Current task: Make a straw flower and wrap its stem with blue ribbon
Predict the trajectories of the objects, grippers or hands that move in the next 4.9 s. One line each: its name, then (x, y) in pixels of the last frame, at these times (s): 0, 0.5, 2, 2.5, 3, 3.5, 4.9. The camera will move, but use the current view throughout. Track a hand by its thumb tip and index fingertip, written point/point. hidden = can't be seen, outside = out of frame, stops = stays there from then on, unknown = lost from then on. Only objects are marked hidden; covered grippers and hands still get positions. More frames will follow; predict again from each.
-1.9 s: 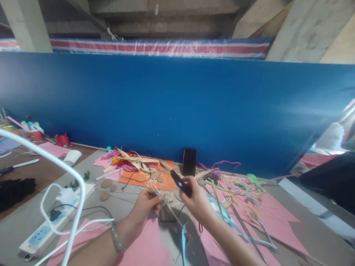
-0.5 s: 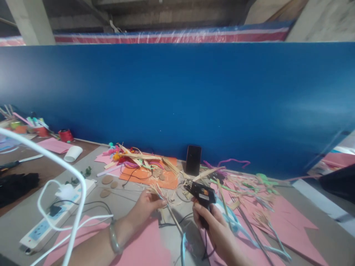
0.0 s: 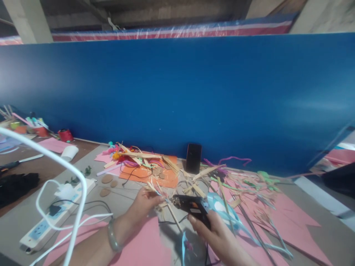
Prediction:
black hot glue gun: (193, 206) (191, 206) (191, 206) (192, 206) (193, 207) (196, 202) (188, 201)
straw flower on a thin stem: (158, 191) (156, 191) (156, 191) (157, 191) (156, 192) (156, 191) (159, 204)
left hand: (166, 197)/(164, 195) (166, 199)/(163, 196) (167, 200)/(163, 197) (167, 200)/(163, 197) (166, 202)/(162, 197) (165, 199)/(163, 198) (171, 215)/(165, 210)
right hand: (191, 214)/(194, 221) (189, 213)/(194, 223) (188, 214)/(197, 226) (189, 214)/(198, 227) (191, 214)/(199, 225) (193, 208)/(194, 213) (176, 217)/(176, 224)

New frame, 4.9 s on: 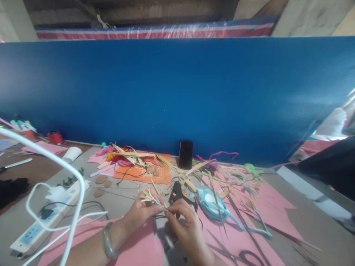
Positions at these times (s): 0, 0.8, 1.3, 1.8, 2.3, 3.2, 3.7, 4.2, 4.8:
straw flower on a thin stem: (152, 199) (152, 201) (152, 201) (152, 199) (153, 200) (151, 194) (159, 208) (179, 197) (179, 201)
left hand: (163, 208)/(158, 204) (164, 210)/(160, 211) (165, 210)/(163, 210) (165, 208)/(160, 207) (167, 209)/(162, 210) (161, 201)/(158, 199) (164, 207)/(160, 208) (162, 205)/(164, 195) (163, 207)/(165, 196)
right hand: (168, 210)/(168, 216) (169, 210)/(169, 216) (170, 213)/(167, 216) (170, 212)/(171, 210) (171, 212)/(170, 215) (174, 211)/(180, 196) (171, 213)/(167, 204) (176, 202)/(178, 206) (176, 204)/(179, 207)

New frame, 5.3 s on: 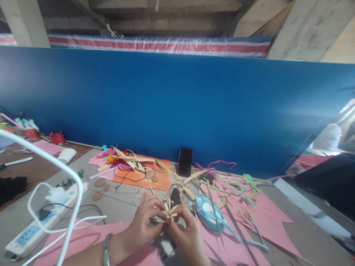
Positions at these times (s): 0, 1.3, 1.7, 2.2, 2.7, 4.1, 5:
straw flower on a thin stem: (170, 211) (162, 201) (156, 193) (156, 194) (155, 193) (151, 185) (151, 185)
straw sprig with blue-wrapped stem: (248, 218) (248, 218) (248, 218) (248, 218) (255, 225) (184, 189) (172, 178)
left hand: (169, 223)/(168, 223) (161, 208)/(160, 212) (156, 203)/(154, 207) (157, 204)/(154, 208) (157, 204)/(153, 207) (153, 195)/(152, 197) (157, 196)/(153, 202)
right hand: (169, 215)/(174, 222) (186, 206)/(181, 213) (229, 195)/(228, 195) (280, 245)/(283, 247) (272, 244)/(273, 251) (170, 191)/(168, 190) (164, 198)/(165, 198)

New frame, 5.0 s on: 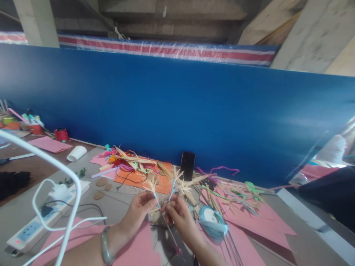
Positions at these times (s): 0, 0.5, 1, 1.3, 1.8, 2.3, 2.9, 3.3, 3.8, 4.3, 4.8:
straw flower on a thin stem: (154, 188) (152, 188) (151, 187) (145, 180) (143, 174) (149, 160) (164, 161) (154, 154) (154, 151) (168, 163) (174, 177)
straw sprig with blue-wrapped stem: (175, 181) (166, 185) (155, 184) (147, 179) (144, 173) (151, 160) (165, 161) (155, 153) (154, 150) (173, 161) (183, 173)
left hand: (160, 199)/(155, 205) (158, 203)/(156, 205) (157, 200)/(155, 202) (151, 192)/(149, 193) (154, 185)/(153, 186) (163, 171)/(159, 171) (174, 169)/(171, 170) (165, 163)/(163, 166) (162, 162)/(161, 164) (172, 179)/(169, 180) (176, 193)/(175, 195)
right hand: (167, 202)/(166, 202) (161, 208)/(162, 211) (158, 222)/(162, 209) (169, 203)/(166, 205) (170, 206)/(171, 195) unknown

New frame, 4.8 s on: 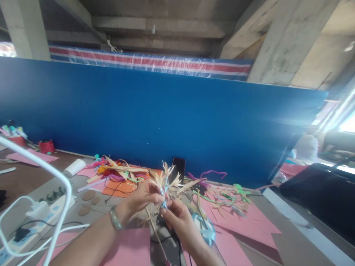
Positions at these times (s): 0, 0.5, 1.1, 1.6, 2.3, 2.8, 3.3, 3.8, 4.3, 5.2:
straw flower on a thin stem: (161, 184) (165, 183) (167, 182) (168, 181) (170, 182) (169, 181) (165, 178) (163, 177) (165, 177) (172, 181)
straw sprig with blue-wrapped stem: (169, 180) (172, 178) (175, 178) (174, 177) (175, 178) (172, 178) (166, 175) (163, 174) (166, 175) (175, 176)
left hand: (163, 201)/(163, 202) (167, 193)/(163, 192) (170, 192)/(165, 190) (171, 192)/(169, 193) (171, 193)/(167, 191) (171, 194)/(167, 193) (169, 189)/(166, 193) (167, 191)/(166, 193) (170, 190)/(166, 192) (174, 194)/(169, 197)
right hand: (162, 207)/(163, 213) (165, 201)/(167, 209) (166, 201)/(166, 207) (166, 201)/(166, 207) (170, 197)/(168, 203) (169, 199)/(168, 205) (169, 199)/(167, 205) (173, 197)/(173, 207) (172, 198)/(172, 206) (171, 198)/(169, 203)

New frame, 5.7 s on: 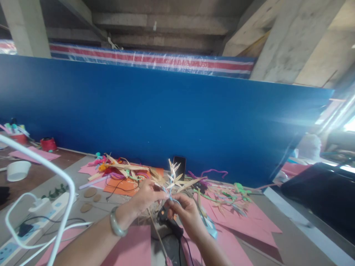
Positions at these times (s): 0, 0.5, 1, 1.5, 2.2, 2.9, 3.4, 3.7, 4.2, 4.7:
left hand: (168, 197)/(165, 201) (166, 201)/(165, 198) (165, 199)/(164, 194) (169, 199)/(168, 196) (171, 195)/(167, 198) (172, 199)/(168, 200) (170, 199)/(168, 199) (173, 197)/(168, 197) (172, 196)/(168, 194) (174, 193)/(169, 198)

